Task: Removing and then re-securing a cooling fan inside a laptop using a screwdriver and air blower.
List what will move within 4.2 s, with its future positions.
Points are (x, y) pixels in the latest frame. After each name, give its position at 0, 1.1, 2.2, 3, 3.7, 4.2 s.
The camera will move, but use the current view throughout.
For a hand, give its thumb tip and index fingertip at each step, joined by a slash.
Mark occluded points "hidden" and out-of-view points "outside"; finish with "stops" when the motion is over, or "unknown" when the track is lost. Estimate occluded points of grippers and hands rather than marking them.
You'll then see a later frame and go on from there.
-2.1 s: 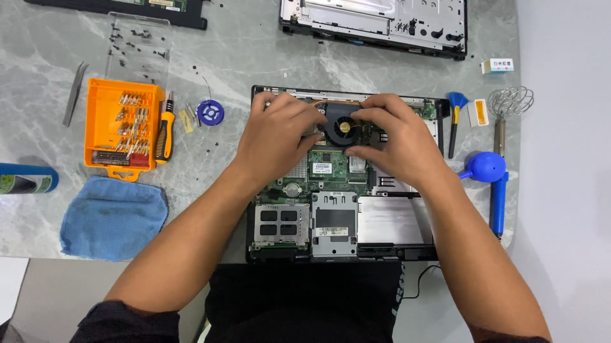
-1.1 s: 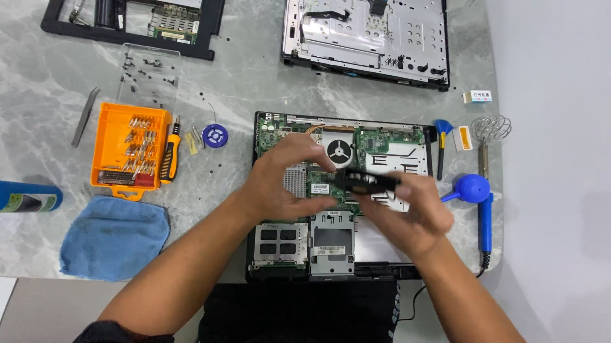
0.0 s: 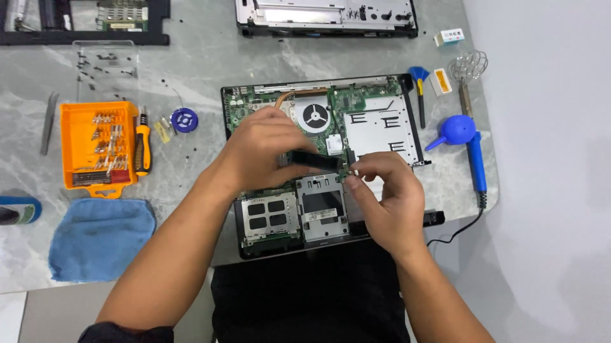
black laptop cooling fan: (313, 160) (318, 150) (248, 68) stops
blue rubber air blower: (458, 130) (458, 130) (457, 127) (460, 134) (333, 111) (335, 109)
left hand: (317, 170)/(315, 156) (312, 150)/(309, 136) (252, 80)/(228, 52) (248, 79)/(232, 56) stops
right hand: (351, 175)/(357, 167) (346, 158)/(351, 152) (444, 144)/(438, 129) (460, 151)/(454, 119) (320, 114)/(324, 91) (323, 110)/(326, 99)

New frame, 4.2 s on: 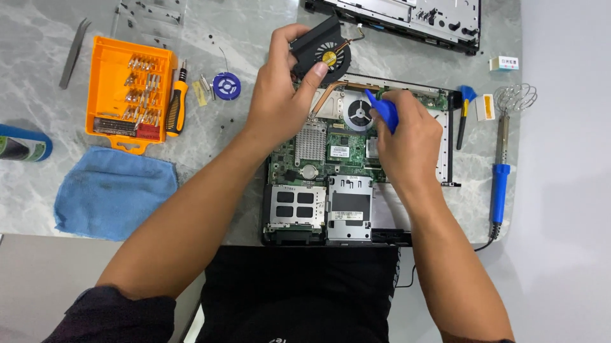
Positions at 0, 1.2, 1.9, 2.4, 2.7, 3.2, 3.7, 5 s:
blue rubber air blower: (386, 112) (399, 110) (409, 109) (410, 104) (399, 98) (384, 97) (368, 106) (370, 108)
right hand: (376, 111)/(385, 101) (370, 111)/(404, 93) (379, 111)/(412, 93) (390, 103)/(405, 92) (372, 103)/(394, 77) (368, 97)/(383, 82) (345, 115)/(366, 87) (364, 101)/(369, 92)

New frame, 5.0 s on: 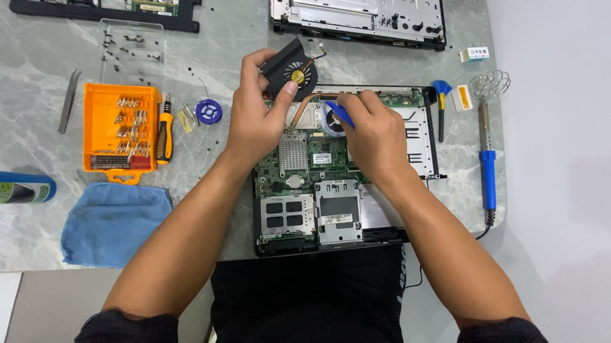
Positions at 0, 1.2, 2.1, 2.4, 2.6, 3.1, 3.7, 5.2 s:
black laptop cooling fan: (291, 72) (292, 73) (294, 73) (297, 75) (297, 76) (286, 79) (211, 183) (215, 180)
blue rubber air blower: (343, 114) (353, 110) (362, 105) (425, 73) (473, 60) (417, 63) stops
left hand: (292, 84)/(278, 55) (295, 86)/(279, 58) (297, 86)/(282, 58) (298, 87)/(287, 61) (299, 86)/(287, 58) (294, 95)/(258, 48) (201, 190)/(188, 160) (171, 135)/(155, 129)
right hand: (338, 109)/(340, 100) (341, 113)/(345, 96) (347, 113)/(359, 88) (396, 89)/(430, 49) (451, 76)/(487, 39) (419, 76)/(427, 44) (468, 169)/(471, 156) (463, 183)/(461, 179)

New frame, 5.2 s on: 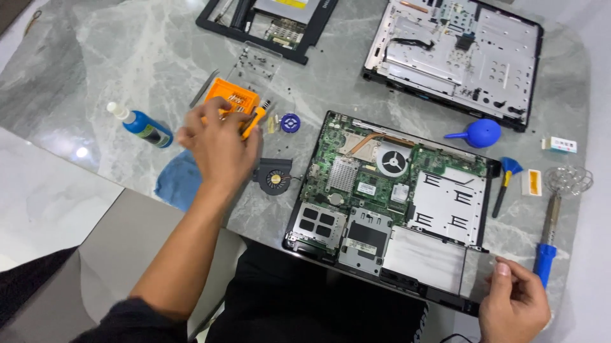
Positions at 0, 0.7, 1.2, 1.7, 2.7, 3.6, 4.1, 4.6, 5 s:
orange and black screwdriver: (255, 119) (340, 185) (396, 233) (394, 242) (418, 225) (442, 139) (442, 139) (433, 143) (434, 143)
left hand: (255, 127)/(246, 119) (332, 208)/(331, 200) (388, 255)/(383, 240) (385, 259)/(387, 243) (400, 222)/(405, 206) (394, 182)/(399, 158) stops
right hand: (505, 266)/(504, 261) (529, 269)/(530, 260) (464, 227)/(471, 210) (443, 226)/(445, 225) (453, 238)/(436, 226) (444, 135)/(455, 118) (443, 137)/(457, 118) (421, 145)/(432, 126) (423, 143)/(431, 128)

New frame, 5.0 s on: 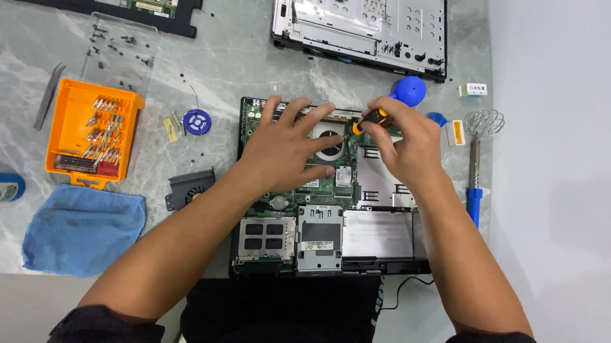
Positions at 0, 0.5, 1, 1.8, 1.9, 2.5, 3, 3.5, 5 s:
left hand: (335, 169)/(336, 141) (335, 172)/(334, 143) (345, 136)/(357, 114) (367, 138)/(372, 125) (366, 135)/(369, 125) (366, 137)/(364, 125) (368, 132)/(367, 122) (366, 134)/(366, 121) (358, 126)/(364, 125)
right hand: (359, 122)/(365, 105) (370, 122)/(364, 101) (373, 119)/(380, 96) (372, 119)/(373, 113) (375, 125)/(370, 106) (383, 128)/(372, 118) (385, 121)/(373, 108) (381, 125)/(370, 113) (376, 121)/(377, 113)

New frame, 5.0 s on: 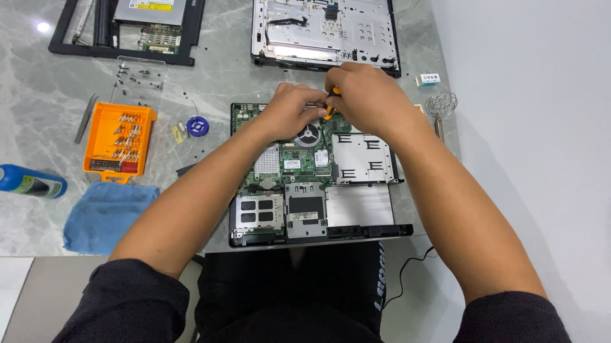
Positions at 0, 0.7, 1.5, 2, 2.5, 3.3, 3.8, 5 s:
left hand: (325, 111)/(330, 109) (328, 113)/(329, 116) (329, 116)/(330, 112) (328, 113)/(332, 109) (331, 120)/(323, 111) stops
right hand: (333, 100)/(334, 94) (341, 106)/(331, 106) (344, 105)/(331, 103) (357, 100)/(336, 103) (333, 99)/(336, 96) (323, 95)/(337, 87) (326, 107)/(331, 89) (327, 99)/(331, 92)

